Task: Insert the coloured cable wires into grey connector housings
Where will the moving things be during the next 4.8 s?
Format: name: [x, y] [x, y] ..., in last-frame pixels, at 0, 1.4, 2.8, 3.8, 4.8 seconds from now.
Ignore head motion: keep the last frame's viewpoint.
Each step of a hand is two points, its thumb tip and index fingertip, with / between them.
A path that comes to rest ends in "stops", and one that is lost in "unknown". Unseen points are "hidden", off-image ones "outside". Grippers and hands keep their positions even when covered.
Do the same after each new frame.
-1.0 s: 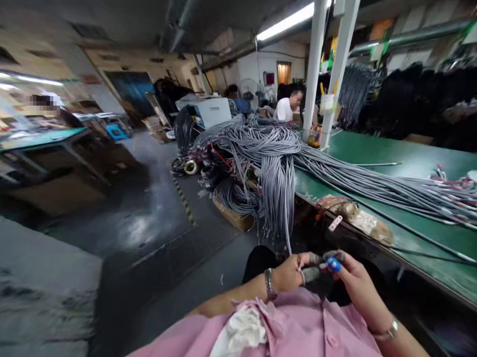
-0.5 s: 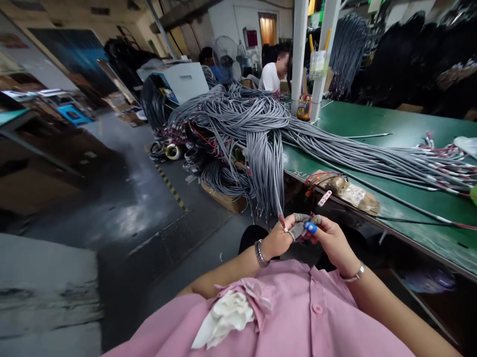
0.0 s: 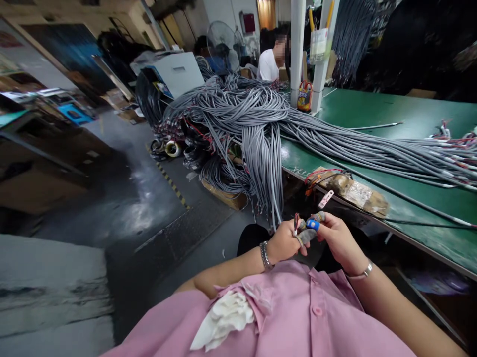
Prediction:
grey cable with coloured wire ends: [295, 228] [286, 221] [298, 211] [295, 213] [299, 211]
left hand: [318, 236]/[313, 239] [305, 217]/[302, 225] [322, 211]/[315, 220] [318, 214]/[311, 222] [322, 211]/[314, 221]
right hand: [308, 224]/[311, 225] [309, 217]/[311, 219] [333, 193]/[326, 200] [333, 192]/[323, 198] [331, 194]/[322, 196]

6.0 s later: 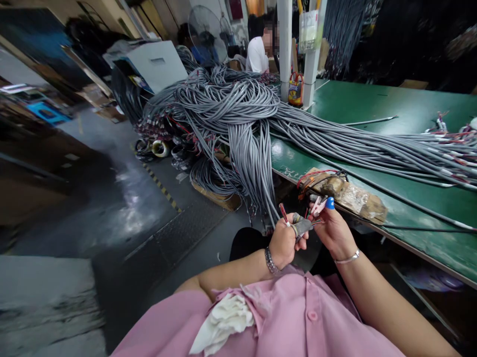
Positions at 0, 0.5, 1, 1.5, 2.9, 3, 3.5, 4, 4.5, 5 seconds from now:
grey cable with coloured wire ends: [288, 223] [284, 228] [284, 224] [285, 224] [284, 232] [281, 229] [277, 225] [285, 214] [288, 215] [286, 224]
left hand: [311, 222]/[304, 229] [306, 226]/[300, 233] [305, 221]/[301, 227] [306, 223]/[302, 230] [308, 232]/[306, 239] [303, 226]/[302, 233] [299, 223]/[297, 230] [307, 219]/[305, 224] [310, 222]/[308, 225] [307, 226]/[304, 233]
right hand: [328, 199]/[317, 203] [334, 199]/[320, 203] [328, 199]/[316, 203] [334, 199]/[317, 206] [306, 227]/[309, 231] [307, 227]/[310, 231] [324, 218]/[316, 225] [329, 202]/[319, 212] [331, 197]/[317, 203] [328, 201]/[319, 207]

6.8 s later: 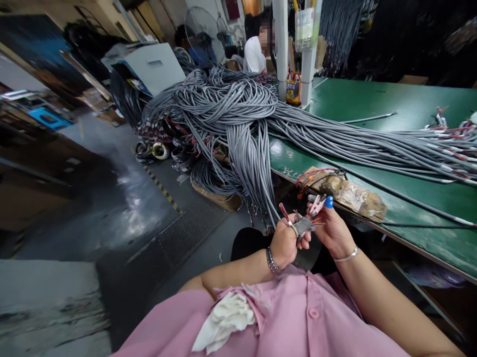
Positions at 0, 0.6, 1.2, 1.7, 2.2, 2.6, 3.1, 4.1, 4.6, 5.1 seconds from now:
grey cable with coloured wire ends: [289, 222] [285, 225] [290, 221] [286, 226] [288, 222] [290, 222] [285, 224] [290, 222] [286, 226] [291, 236]
left hand: [309, 220]/[306, 227] [305, 222]/[303, 229] [309, 219]/[306, 226] [304, 222]/[303, 230] [306, 217]/[304, 225] [307, 218]/[306, 226] [302, 220]/[301, 227] [306, 218]/[304, 225] [303, 221]/[302, 227] [309, 234]/[306, 243]
right hand: [327, 197]/[313, 203] [324, 199]/[315, 201] [328, 197]/[316, 204] [330, 198]/[318, 201] [330, 200]/[317, 206] [329, 197]/[316, 203] [327, 199]/[316, 203] [331, 196]/[318, 204] [337, 198]/[321, 201] [309, 228]/[309, 230]

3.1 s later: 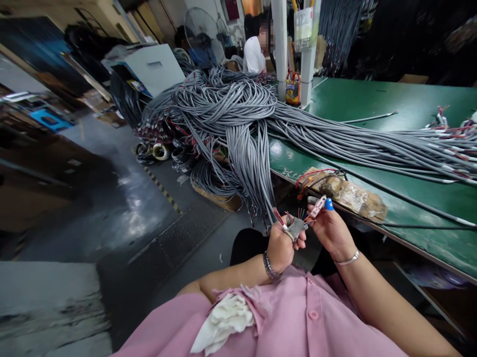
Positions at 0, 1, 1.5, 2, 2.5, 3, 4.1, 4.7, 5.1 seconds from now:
grey cable with coloured wire ends: [285, 226] [289, 224] [285, 228] [290, 238] [287, 229] [285, 231] stops
left hand: [301, 222]/[301, 229] [306, 219]/[303, 226] [303, 223]/[302, 229] [309, 236]/[306, 245] [305, 227]/[306, 237] [304, 232]/[308, 240] [302, 229]/[306, 241] [305, 234]/[305, 247] [305, 233]/[304, 247]
right hand: [327, 200]/[316, 204] [331, 197]/[318, 205] [337, 200]/[321, 202] [309, 229]/[309, 232] [313, 229]/[310, 225] [322, 219]/[323, 225] [308, 229]/[309, 232] [302, 226]/[299, 229] [303, 226]/[303, 231]

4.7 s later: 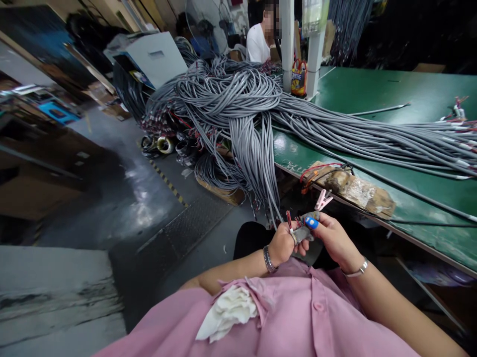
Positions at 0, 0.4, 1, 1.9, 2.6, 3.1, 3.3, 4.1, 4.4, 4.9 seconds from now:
grey cable with coloured wire ends: [291, 228] [291, 228] [291, 215] [293, 222] [297, 218] [290, 217] [290, 216] [292, 219] [296, 215] [299, 216]
left hand: [310, 228]/[309, 241] [310, 227]/[308, 241] [311, 217]/[314, 228] [312, 220]/[313, 232] [316, 216]/[316, 227] [307, 215]/[307, 221] [310, 212]/[308, 218] [310, 216]/[308, 222] [313, 210]/[311, 218] [317, 213]/[314, 221]
right hand: [307, 220]/[304, 223] [308, 221]/[308, 225] [334, 196]/[322, 205] [333, 195]/[320, 200] [336, 193]/[319, 197] [330, 196]/[321, 202] [333, 194]/[321, 200] [332, 196]/[322, 199] [336, 194]/[320, 199] [334, 192]/[316, 199]

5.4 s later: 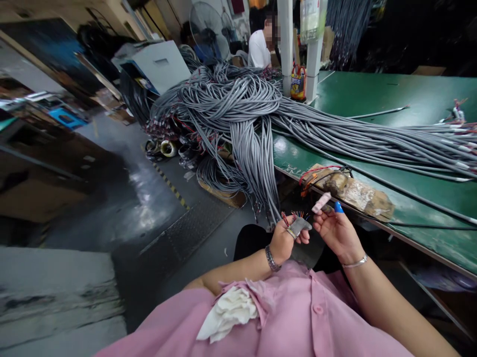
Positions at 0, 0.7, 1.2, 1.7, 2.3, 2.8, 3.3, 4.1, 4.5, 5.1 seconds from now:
grey cable with coloured wire ends: [288, 226] [294, 233] [299, 235] [300, 233] [297, 230] [299, 235] [296, 230] stops
left hand: [303, 220]/[307, 229] [309, 237]/[308, 227] [311, 241]/[309, 238] [315, 237]/[309, 243] [310, 232]/[303, 234] [314, 242]/[310, 245] [307, 231]/[302, 237] [310, 240]/[306, 243] [306, 231]/[303, 239] [308, 236]/[306, 244]
right hand: [335, 204]/[328, 212] [304, 241]/[302, 226] [313, 232]/[309, 232] [313, 231]/[315, 234] [307, 232]/[309, 226] [310, 231]/[312, 233] [310, 227]/[308, 226] [305, 232]/[307, 233] [308, 228]/[309, 230] [307, 227]/[308, 230]

